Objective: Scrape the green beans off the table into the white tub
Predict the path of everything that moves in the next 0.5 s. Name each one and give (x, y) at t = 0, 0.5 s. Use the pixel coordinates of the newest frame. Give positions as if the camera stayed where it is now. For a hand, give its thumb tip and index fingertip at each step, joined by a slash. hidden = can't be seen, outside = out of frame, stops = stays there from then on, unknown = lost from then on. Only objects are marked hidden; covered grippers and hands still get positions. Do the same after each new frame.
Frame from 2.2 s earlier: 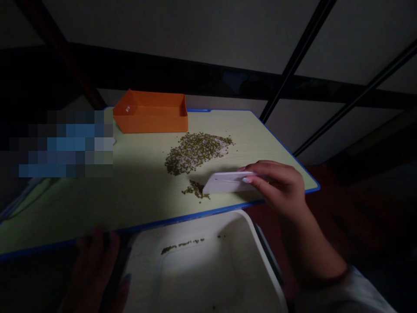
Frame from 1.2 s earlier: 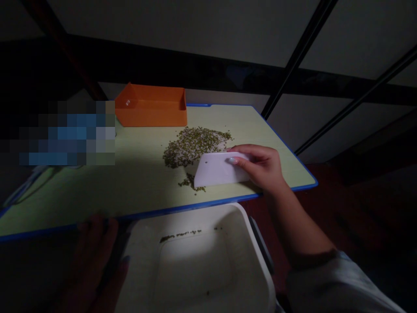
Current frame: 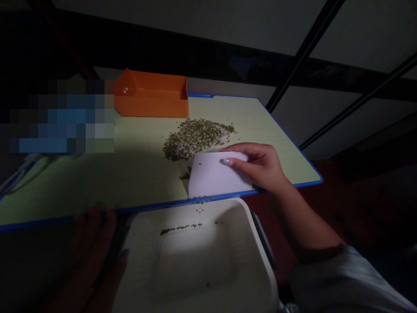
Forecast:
white plastic scraper: (218, 174) (224, 163)
right hand: (224, 163)/(220, 153) (236, 154)/(235, 145)

